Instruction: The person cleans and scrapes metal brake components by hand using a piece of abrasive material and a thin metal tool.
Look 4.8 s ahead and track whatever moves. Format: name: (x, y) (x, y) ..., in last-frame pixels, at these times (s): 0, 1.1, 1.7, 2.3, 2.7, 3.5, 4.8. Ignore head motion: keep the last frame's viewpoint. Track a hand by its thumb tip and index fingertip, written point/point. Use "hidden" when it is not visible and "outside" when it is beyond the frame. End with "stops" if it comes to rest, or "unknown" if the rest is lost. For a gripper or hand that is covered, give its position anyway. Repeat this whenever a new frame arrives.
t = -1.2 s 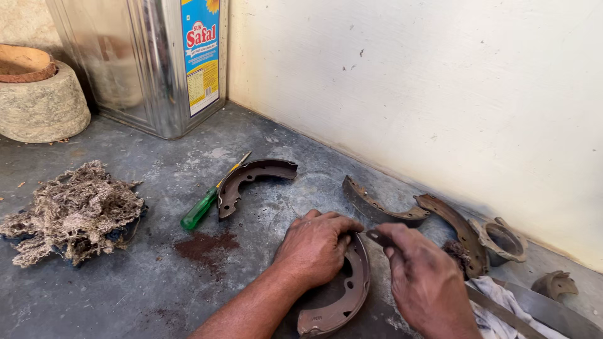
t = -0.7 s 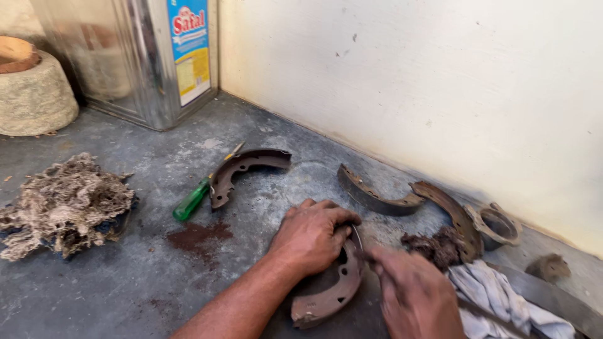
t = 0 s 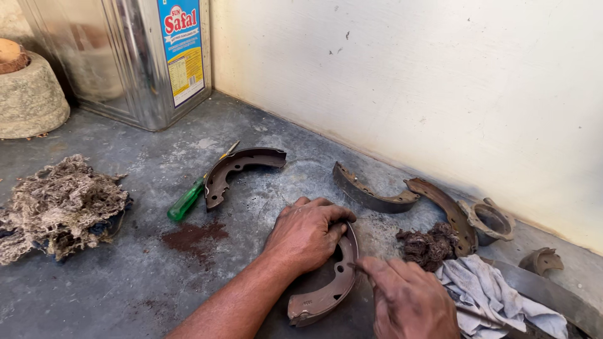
thin flat metal scraper: (359, 266) (369, 261) (370, 255) (371, 256) (370, 256) (366, 258) (371, 273)
left hand: (344, 228)/(349, 218) (337, 223)/(340, 212) (350, 240)/(344, 211) stops
right hand: (382, 279)/(363, 254) (381, 271)/(372, 238) (373, 264)/(373, 238) (373, 264)/(373, 240) (373, 264)/(373, 242) (380, 274)/(377, 254) (375, 286)/(372, 263)

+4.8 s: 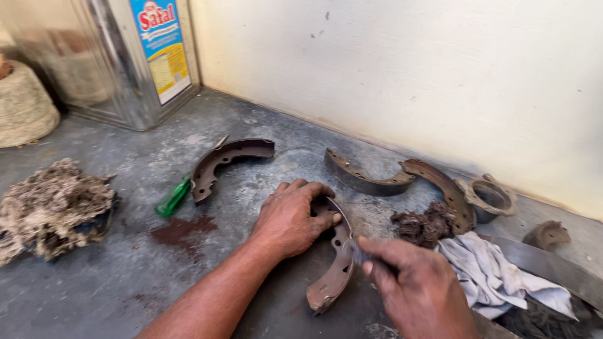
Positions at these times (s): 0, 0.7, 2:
thin flat metal scraper: (360, 254) (330, 279) (366, 258)
right hand: (364, 267)/(360, 244) (344, 286)/(341, 265) (367, 272)/(360, 254)

